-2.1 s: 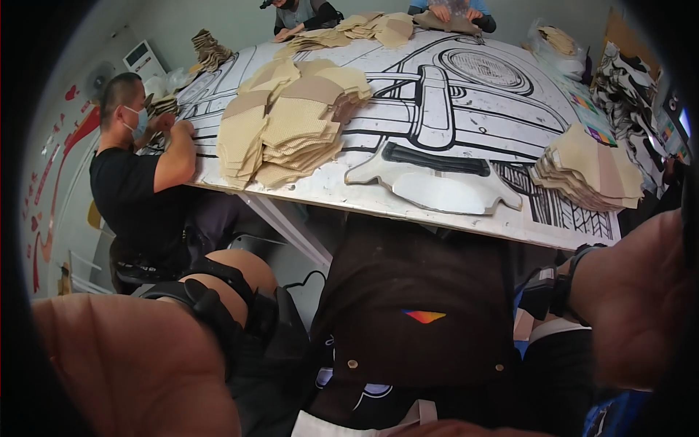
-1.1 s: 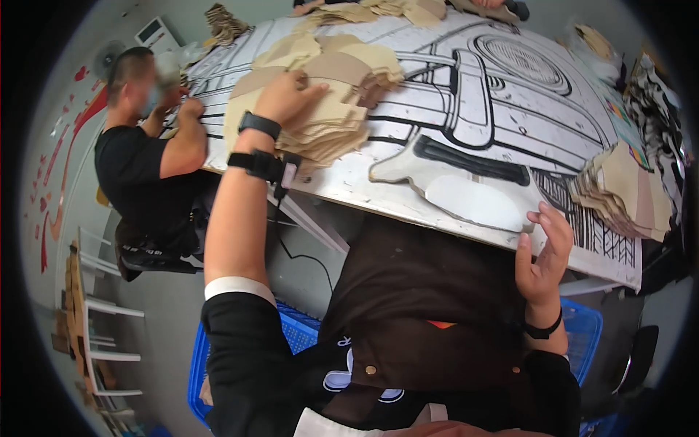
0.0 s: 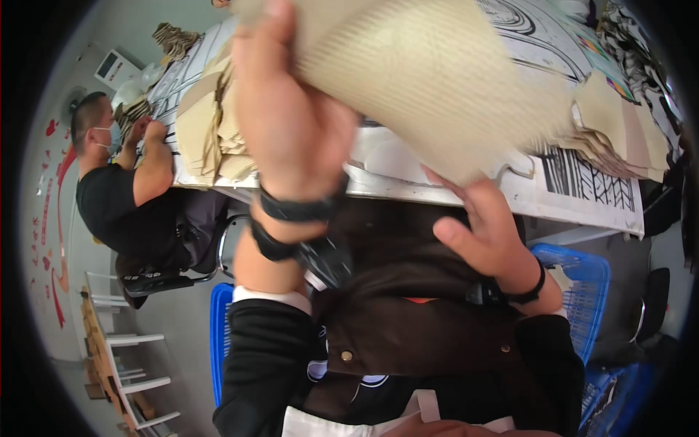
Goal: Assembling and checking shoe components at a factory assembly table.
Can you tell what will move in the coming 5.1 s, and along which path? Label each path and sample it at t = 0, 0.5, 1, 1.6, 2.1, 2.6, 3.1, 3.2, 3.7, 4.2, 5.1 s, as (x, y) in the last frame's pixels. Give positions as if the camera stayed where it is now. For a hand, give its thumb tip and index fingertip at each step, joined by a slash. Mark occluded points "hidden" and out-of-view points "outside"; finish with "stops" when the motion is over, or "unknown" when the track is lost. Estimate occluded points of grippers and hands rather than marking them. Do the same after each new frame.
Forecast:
beige mesh shoe upper with taupe panel: (377, 49) (581, 119) (618, 119) (615, 139) (607, 141) (595, 152) (549, 145) (538, 145) (557, 94) (463, 126) (435, 139)
beige mesh shoe upper with taupe panel: hidden (326, 86) (309, 54) (275, 107) (262, 54) (283, 92) (297, 71) stops
left hand: (276, 8)/outside (412, 112)/(389, 61) (257, 63)/(261, 49) (232, 63)/(244, 62) (199, 4)/outside (236, 91)/(230, 78) (220, 65)/(211, 55) (224, 36)/(222, 32) (469, 216)/(538, 181) (401, 133)/(390, 92) (402, 161)/(394, 146)
right hand: (431, 224)/(430, 162) (614, 153)/(593, 99) (633, 168)/(612, 185) (625, 183)/(606, 127) (622, 177)/(606, 132) (607, 185)/(597, 137) (597, 196)/(580, 140) (607, 205)/(584, 141) (665, 172)/(627, 79) (589, 220)/(544, 128) (460, 170)/(471, 153)

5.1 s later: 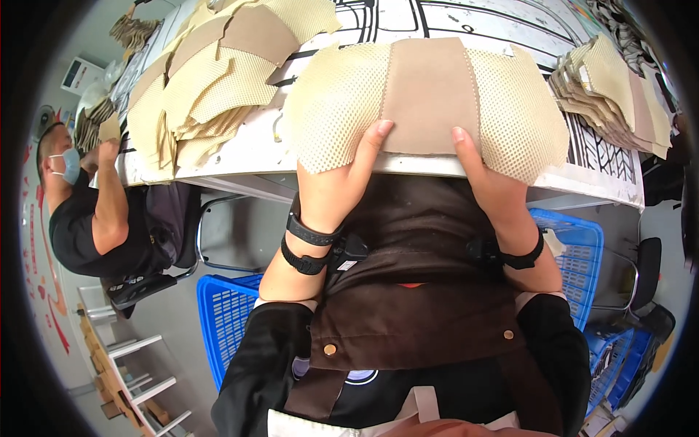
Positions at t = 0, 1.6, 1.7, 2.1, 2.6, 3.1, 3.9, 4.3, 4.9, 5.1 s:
beige mesh shoe upper with taupe panel: (428, 96) (426, 103) (426, 104) (426, 105) (422, 106) (427, 100) (426, 106) stops
left hand: (385, 124)/(375, 107) (383, 120)/(375, 107) (383, 120)/(375, 107) (386, 124)/(377, 108) (381, 122)/(372, 106) (385, 120)/(376, 105) (385, 124)/(378, 108) (389, 126)/(382, 110) (392, 129)/(381, 111) (396, 127)/(380, 122)
right hand: (456, 134)/(468, 115) (452, 140)/(463, 120) (451, 139)/(463, 120) (448, 140)/(459, 122) (446, 140)/(456, 123) (451, 134)/(461, 117) (450, 137)/(459, 123) (450, 141)/(458, 124) (459, 135)/(481, 135) (498, 132)/(515, 137)

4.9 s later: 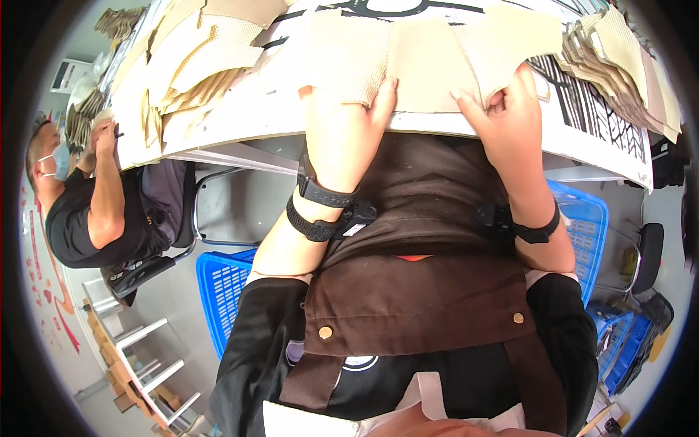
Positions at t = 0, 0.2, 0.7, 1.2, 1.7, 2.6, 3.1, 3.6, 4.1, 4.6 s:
left hand: (388, 86)/(375, 67) (392, 84)/(375, 79) (394, 83)/(380, 79) (392, 87)/(387, 78) (383, 80)/(372, 68) (330, 83)/(328, 69) (322, 91)/(314, 96) (324, 103)/(301, 123) (321, 94)/(301, 86) (387, 138)/(390, 88)
right hand: (462, 94)/(486, 94) (505, 90)/(524, 97) (438, 133)/(427, 107) (443, 127)/(419, 97) (424, 134)/(409, 97) (415, 134)/(394, 105) (399, 138)/(384, 104) (388, 136)/(364, 106) (383, 137)/(359, 106) (415, 139)/(403, 113)

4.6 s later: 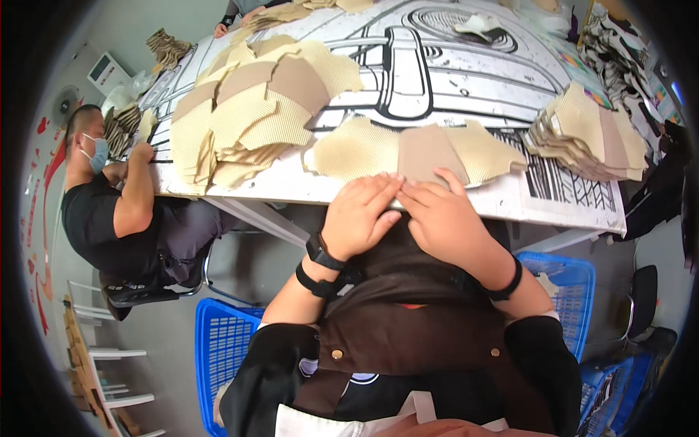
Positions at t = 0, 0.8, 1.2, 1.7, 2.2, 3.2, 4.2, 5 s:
beige mesh shoe upper with taupe panel: (428, 153) (421, 162) (421, 162) (421, 162) (421, 162) (421, 162) (431, 155) (398, 147)
white padded shoe lining with black collar: (478, 27) (478, 27) (478, 27) (485, 37) outside (225, 29) hidden hidden
left hand: (395, 214)/(400, 178) (372, 218)/(382, 200) (374, 240)/(378, 229) (373, 248)/(380, 239) (380, 239)/(387, 233) (371, 224)/(376, 210) (431, 195)/(431, 165) (441, 204)/(432, 176)
right hand: (415, 216)/(407, 197) (504, 48)/(511, 51) (508, 47)/(512, 55) (493, 44)/(492, 46) outside (447, 303)/(415, 274) (487, 175)/(497, 159) (424, 148)/(428, 145)

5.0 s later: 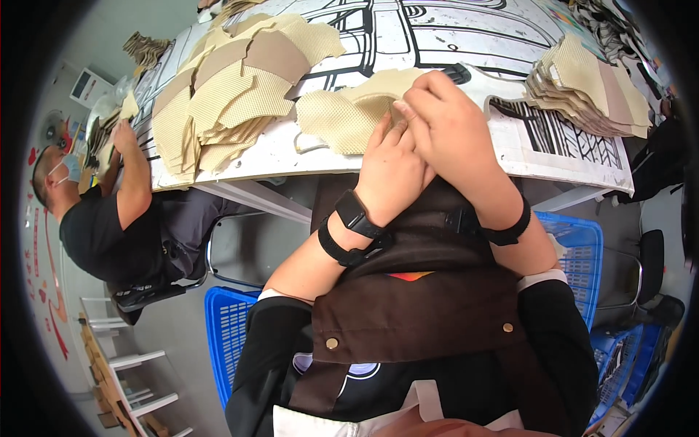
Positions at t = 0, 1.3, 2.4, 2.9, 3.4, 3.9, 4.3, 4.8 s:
beige mesh shoe upper with taupe panel: (388, 104) (405, 102) (389, 98) (380, 95) (419, 105) (430, 107) stops
white padded shoe lining with black collar: (481, 93) (481, 93) (451, 113) (447, 110) (473, 92) hidden hidden hidden
left hand: (440, 162)/(428, 133) (438, 144)/(421, 133) (396, 112)/(392, 125) (390, 110)/(401, 121) (424, 137)/(421, 113) (432, 151)/(446, 134) (438, 166)/(456, 137) (441, 166)/(459, 138)
right hand: (416, 102)/(420, 99) (423, 111)/(432, 110) (488, 115)/(488, 130) (493, 116)/(504, 126) (440, 124)/(445, 123) (466, 128)/(480, 134) (481, 131)/(494, 133) (484, 136)/(495, 138)

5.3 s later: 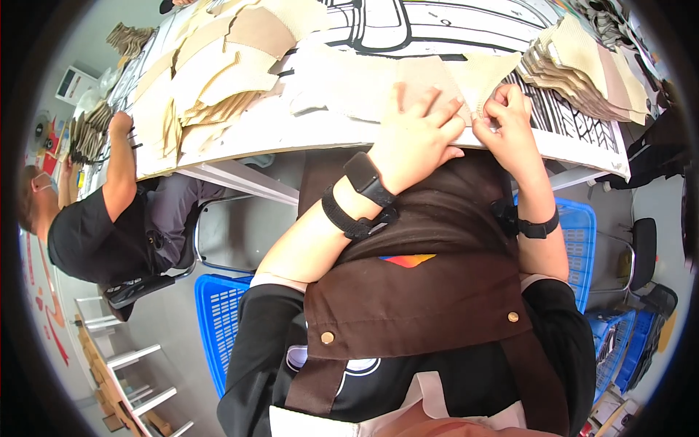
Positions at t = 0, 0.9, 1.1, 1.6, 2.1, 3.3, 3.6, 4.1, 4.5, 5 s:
beige mesh shoe upper with taupe panel: (426, 80) (431, 85) (428, 87) (430, 88) (430, 87) (431, 95) (428, 92) (430, 105) (431, 104) (443, 109)
left hand: (453, 147)/(459, 118) (466, 133)/(470, 117) (462, 137)/(467, 124) (462, 138)/(469, 126) (465, 152)/(482, 130) (342, 85)/(292, 70) (315, 64)/(323, 68) (323, 113)/(321, 123) (350, 105)/(347, 96) (355, 93)/(352, 84)
right hand: (478, 121)/(487, 123) (487, 133)/(496, 139) (487, 143)/(499, 138) (490, 139)/(493, 111) (502, 126)/(504, 116) (489, 125)/(503, 84) (383, 79)/(391, 50) (397, 118)/(390, 85) (382, 144)/(390, 81) (382, 148)/(391, 85)

